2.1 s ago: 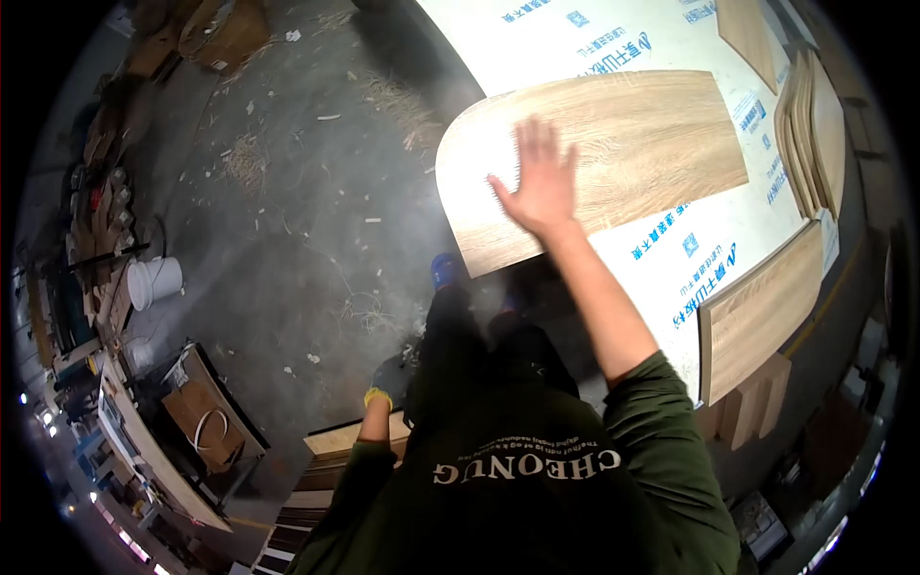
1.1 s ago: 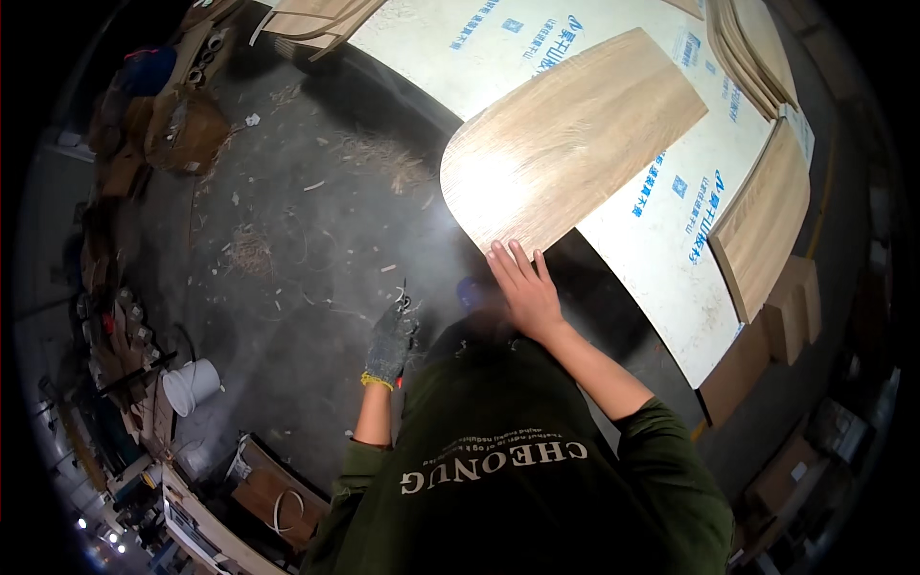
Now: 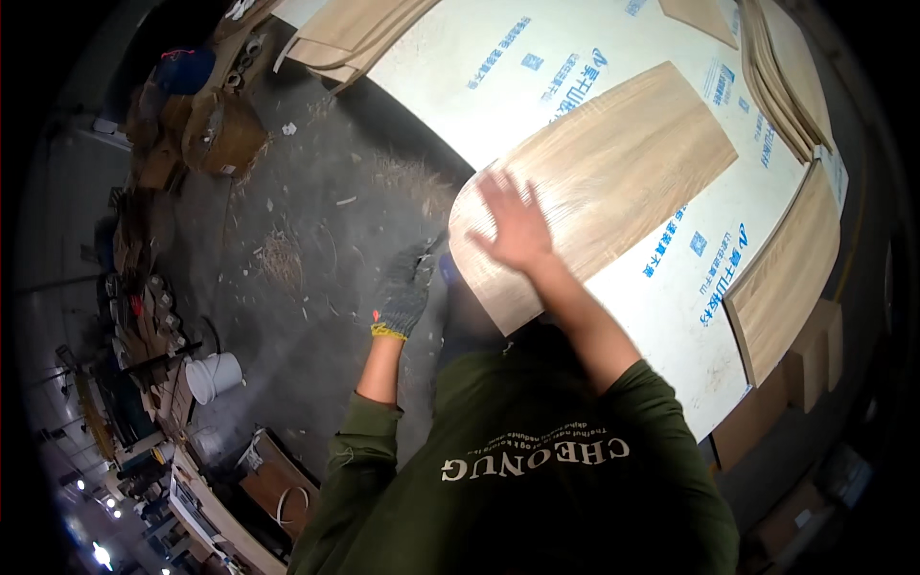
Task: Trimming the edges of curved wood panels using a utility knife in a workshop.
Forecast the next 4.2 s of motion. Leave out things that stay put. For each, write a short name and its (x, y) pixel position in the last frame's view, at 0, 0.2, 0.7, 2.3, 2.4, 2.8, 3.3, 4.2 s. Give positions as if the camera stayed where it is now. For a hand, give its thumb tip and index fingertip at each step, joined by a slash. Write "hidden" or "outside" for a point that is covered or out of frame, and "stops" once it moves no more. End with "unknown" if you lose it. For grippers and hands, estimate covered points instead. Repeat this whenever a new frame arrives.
orange and black utility knife: (410, 277) (415, 272) (417, 268) (424, 205) (419, 210) (415, 270) (418, 266) (423, 290)
left hand: (426, 260)/(420, 243) (439, 262)/(436, 245) (439, 257)/(438, 239) (450, 206)/(448, 190) (448, 209)/(445, 192) (438, 263)/(435, 244) (440, 259)/(437, 240) (444, 280)/(440, 262)
right hand: (471, 231)/(481, 180) (521, 188)/(538, 146) stops

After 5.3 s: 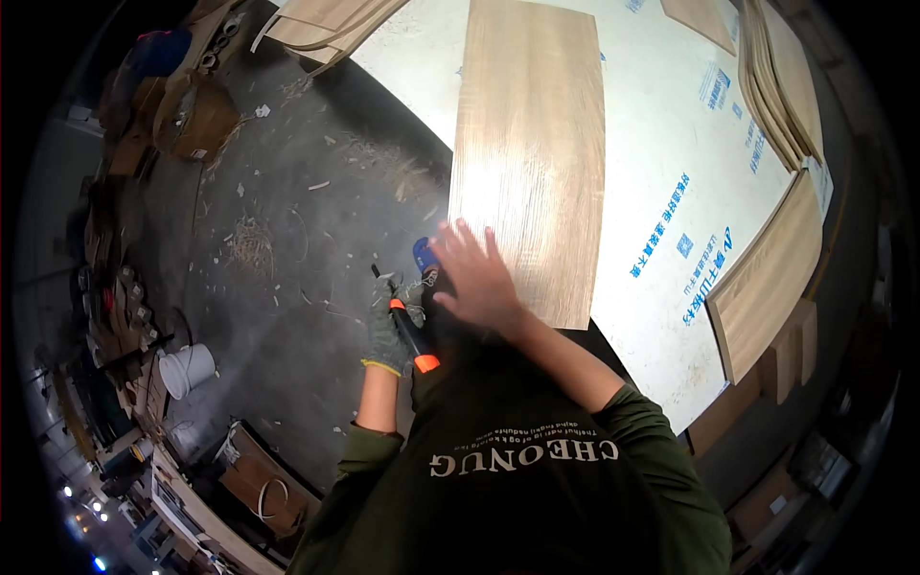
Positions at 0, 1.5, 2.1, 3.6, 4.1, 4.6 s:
wood panel with one rounded corner: (529, 155) (532, 145) (528, 146) (552, 184) (551, 198) (556, 209)
orange and black utility knife: (405, 323) (407, 257) (433, 277) (447, 242) (439, 250) (412, 225)
left hand: (394, 285)/(406, 285) (430, 242)/(440, 220) (466, 231)/(462, 234) (482, 227)/(470, 216) (474, 226)/(461, 217) (449, 203)/(434, 195)
right hand: (440, 294)/(437, 237) (524, 198)/(541, 157) (569, 262)/(602, 236) (533, 307)/(525, 263) (550, 326)/(529, 283) (575, 325)/(552, 292)

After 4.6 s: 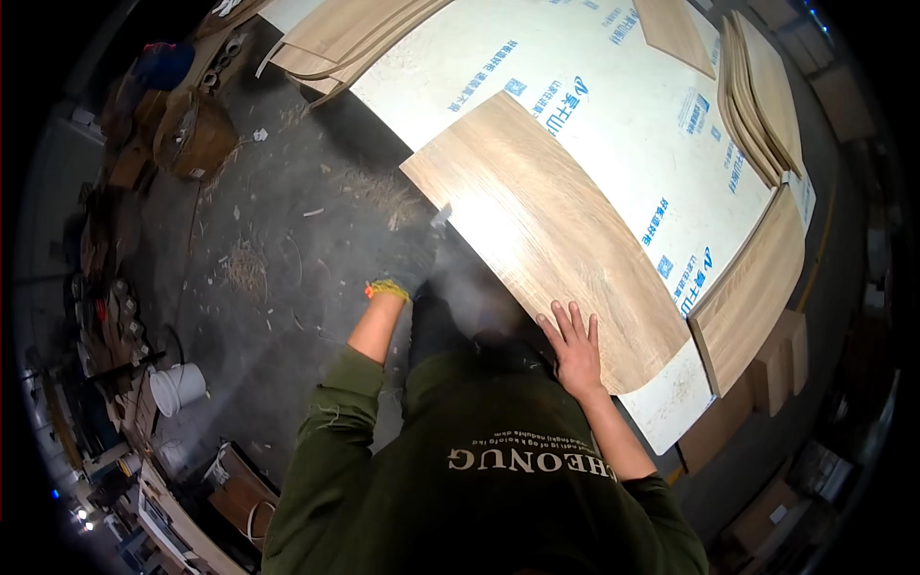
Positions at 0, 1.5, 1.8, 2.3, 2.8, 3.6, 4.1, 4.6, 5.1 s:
wood panel with one rounded corner: (543, 237) (543, 221) (543, 221) (560, 234) (564, 254) (553, 239) (557, 235) (552, 240) (552, 253)
orange and black utility knife: (408, 252) (383, 318) (356, 327) (390, 194) (386, 202) (378, 196) (395, 180) (424, 256) (457, 339)
left hand: (443, 231)/(429, 224) (389, 288)/(391, 290) (364, 291)/(372, 298) (423, 172)/(413, 161) (417, 162)/(408, 168) (395, 180)/(397, 173) (412, 167)/(413, 141) (470, 253)/(469, 223) (474, 257)/(478, 235)
right hand: (562, 347)/(540, 316) (442, 212)/(421, 172) (429, 196)/(417, 159) (490, 312)/(499, 274) (574, 412)/(606, 405) (598, 392)/(591, 391) (606, 387)/(599, 390) (611, 380)/(596, 381) (589, 379)/(593, 358)

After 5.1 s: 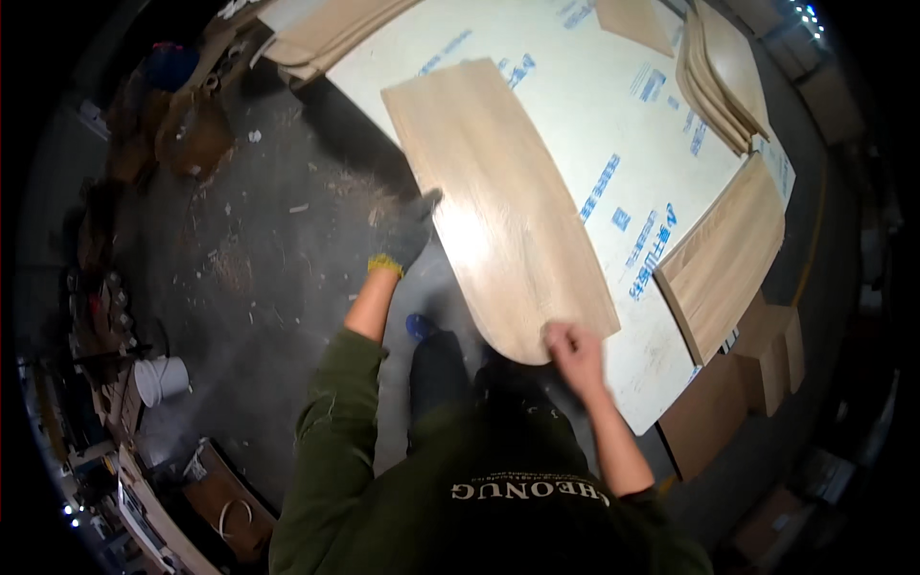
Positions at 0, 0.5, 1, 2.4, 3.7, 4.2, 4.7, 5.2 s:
wood panel with one rounded corner: (500, 206) (501, 207) (536, 213) (520, 183) (478, 164) (516, 199) (504, 185) (513, 179)
orange and black utility knife: (405, 292) (438, 377) (400, 259) (439, 345) (319, 275) (352, 160) (310, 260) (324, 278)
left hand: (428, 217)/(433, 197) (455, 323)/(456, 292) (442, 245)/(460, 220) (467, 316)/(467, 284) (297, 227)/(301, 212) (379, 100)/(383, 99) (326, 213)/(341, 210) (335, 273)/(340, 268)
right hand: (549, 342)/(554, 322) (566, 331)/(593, 299) (553, 363)/(558, 280) (526, 307)/(529, 241) (554, 195)/(545, 178) (503, 276)/(506, 259) (493, 348)/(473, 366) (486, 339)/(481, 332)

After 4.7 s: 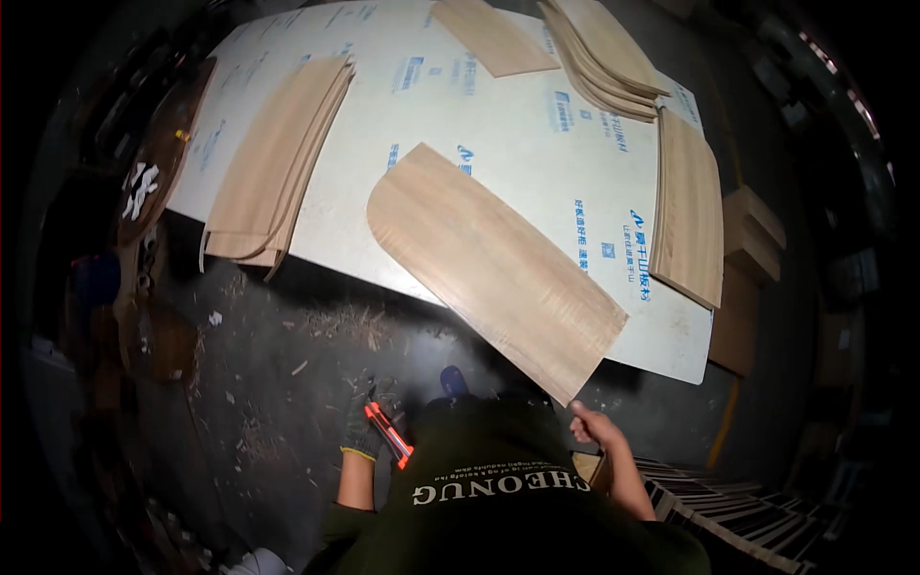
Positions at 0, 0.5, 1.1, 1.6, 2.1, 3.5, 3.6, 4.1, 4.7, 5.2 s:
wood panel with one rounded corner: (492, 269) (495, 261) (460, 260) (452, 276) (457, 294) (463, 301) (464, 300) (463, 302) (462, 295) (459, 286)
orange and black utility knife: (385, 428) (412, 436) (460, 452) (468, 427) (464, 433) (448, 430) (445, 427) (431, 405) (404, 362) (389, 318)
left hand: (374, 383)/(381, 372) (420, 427)/(416, 419) (452, 449)/(457, 439) (474, 426)/(454, 411) (466, 437)/(447, 423) (449, 436)/(432, 419) (444, 432)/(428, 415) (430, 414)/(417, 394) (405, 375)/(392, 354) (394, 328)/(383, 308)
right hand: (567, 400)/(558, 421) (556, 397)/(546, 393) (469, 387)/(456, 388) (467, 357)/(436, 373) (462, 365)/(441, 388) (459, 373)/(441, 384) (459, 372)/(441, 384) (459, 373)/(438, 382) (457, 374)/(436, 385) (470, 387)/(449, 394)

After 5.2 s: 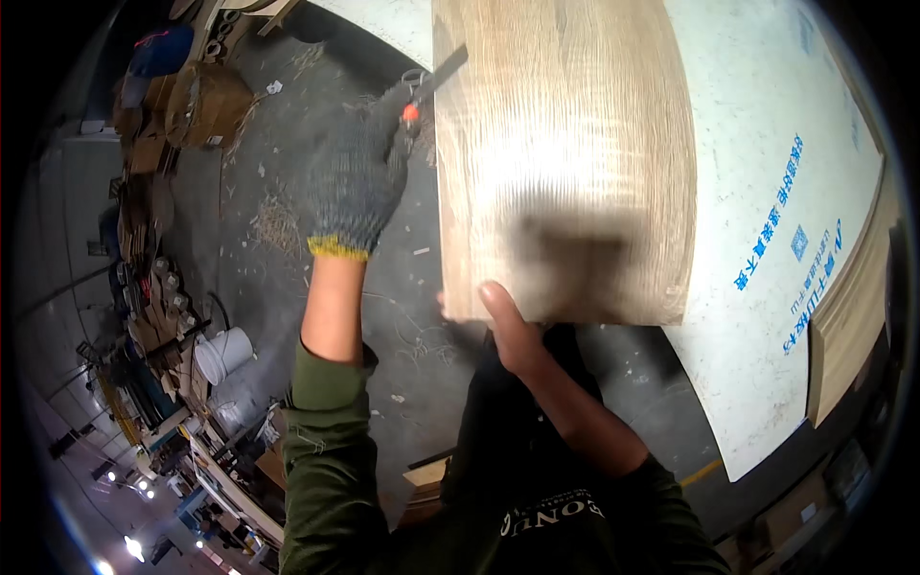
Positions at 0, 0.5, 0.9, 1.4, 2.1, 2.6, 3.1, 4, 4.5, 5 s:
wood panel with one rounded corner: (561, 122) (568, 161) (568, 160) (562, 166) (626, 231) (620, 218) (639, 222) (618, 226) (560, 193) (556, 189)
orange and black utility knife: (408, 115) (432, 267) (420, 203) (389, 101) (475, 250) (446, 195) (438, 116) (416, 265) (373, 261) (349, 241)
left hand: (409, 134)/(407, 94) (430, 276)/(424, 235) (418, 215)/(409, 178) (395, 125)/(383, 96) (475, 260)/(463, 224) (450, 208)/(435, 176) (431, 133)/(419, 103) (421, 271)/(404, 241) (373, 269)/(358, 244) (349, 247)/(337, 218)
right hand: (488, 289)/(456, 277) (538, 397)/(522, 384) (541, 394)/(517, 391) (549, 406)/(530, 403) (648, 437)/(634, 444) (638, 441)/(629, 432) (649, 441)/(630, 439) (608, 166)/(647, 119) (530, 112)/(565, 69) (537, 114)/(567, 69)

